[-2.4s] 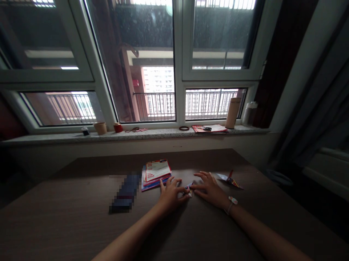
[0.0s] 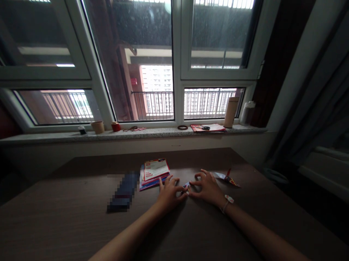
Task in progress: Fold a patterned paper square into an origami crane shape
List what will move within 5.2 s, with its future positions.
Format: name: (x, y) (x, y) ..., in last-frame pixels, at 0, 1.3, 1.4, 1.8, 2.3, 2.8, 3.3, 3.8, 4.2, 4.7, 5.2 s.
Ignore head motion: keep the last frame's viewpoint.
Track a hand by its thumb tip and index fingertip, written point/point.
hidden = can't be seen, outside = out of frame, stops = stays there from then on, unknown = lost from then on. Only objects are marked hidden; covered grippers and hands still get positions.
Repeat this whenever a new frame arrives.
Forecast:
left hand: (186, 196)/(187, 191) (186, 195)/(187, 191) (186, 195)/(187, 191) (186, 195)/(187, 191) (186, 195)/(187, 191) (186, 195)/(187, 191) (186, 196)/(187, 190) (183, 190)/(185, 186) stops
right hand: (190, 195)/(190, 184) (193, 183)/(190, 181) (193, 182)/(190, 181) (192, 184)/(189, 182) (193, 180)/(190, 177) (192, 184)/(189, 180) (193, 184)/(189, 177) (193, 186)/(191, 183) (191, 190)/(195, 189) (189, 191)/(187, 184) (192, 187)/(187, 185)

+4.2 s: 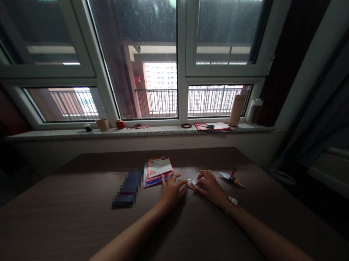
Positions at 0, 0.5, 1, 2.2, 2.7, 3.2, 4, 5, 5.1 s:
folded patterned origami paper: (192, 184) (190, 186) (192, 191) (192, 192) stops
left hand: (185, 188)/(188, 183) (187, 188)/(187, 185) (187, 189)/(188, 183) (187, 190)/(189, 184) (186, 191)/(187, 190) (186, 190)/(188, 190) (188, 192)/(191, 190) (185, 196)/(188, 188) (184, 195)/(188, 188)
right hand: (195, 188)/(199, 188) (193, 190)/(190, 182) (195, 186)/(190, 184) (194, 187)/(192, 184) (195, 187)/(193, 187) (195, 191)/(190, 191) (193, 193)/(193, 191) (197, 196)/(191, 189) (197, 195)/(191, 188)

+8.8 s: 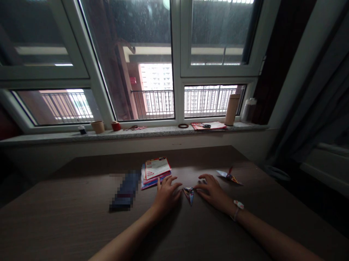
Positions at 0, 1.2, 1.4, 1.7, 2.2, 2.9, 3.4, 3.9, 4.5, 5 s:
left hand: (179, 192)/(183, 186) (184, 194)/(187, 190) (186, 195)/(188, 189) (185, 196)/(188, 189) (185, 195)/(187, 188) (183, 194)/(186, 189) stops

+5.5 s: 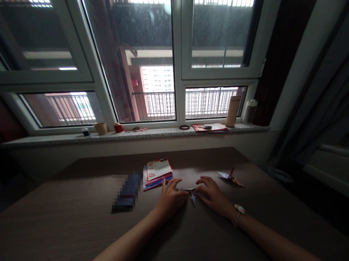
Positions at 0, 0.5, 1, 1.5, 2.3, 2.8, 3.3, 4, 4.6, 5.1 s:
right hand: (199, 194)/(195, 193) (198, 196)/(191, 190) (197, 196)/(191, 194) (198, 197)/(192, 194) (197, 197)/(191, 191) (198, 197)/(191, 192) (197, 197)/(191, 193) (196, 197)/(189, 186) (196, 194)/(193, 190) (199, 194)/(195, 196)

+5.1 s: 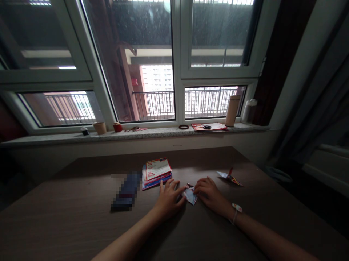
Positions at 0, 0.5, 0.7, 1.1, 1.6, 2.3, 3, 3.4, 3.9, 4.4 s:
left hand: (184, 199)/(188, 188) (186, 199)/(188, 188) (186, 199)/(188, 188) (186, 198)/(187, 188) (185, 196)/(188, 188) (185, 195)/(187, 190) (184, 194)/(187, 190) (185, 194)/(188, 191) (184, 196)/(186, 193) (183, 192)/(185, 192)
right hand: (197, 194)/(193, 196) (197, 198)/(194, 195) (198, 198)/(194, 195) (197, 197)/(193, 195) (196, 194)/(194, 195) (200, 198)/(193, 195) (197, 199)/(192, 193) (195, 194)/(191, 187) stops

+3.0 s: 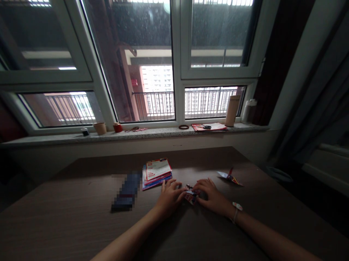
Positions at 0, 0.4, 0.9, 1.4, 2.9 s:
folded patterned origami paper: (190, 194) (191, 195) (191, 197) (190, 197) (190, 187)
left hand: (184, 194)/(188, 190) (185, 194)/(188, 192) (184, 196)/(186, 193) (183, 192)/(185, 192) (184, 185)/(184, 186)
right hand: (198, 199)/(193, 193) (196, 194)/(191, 187) (194, 191)/(190, 188) (195, 192)/(190, 187) (192, 184)/(190, 183)

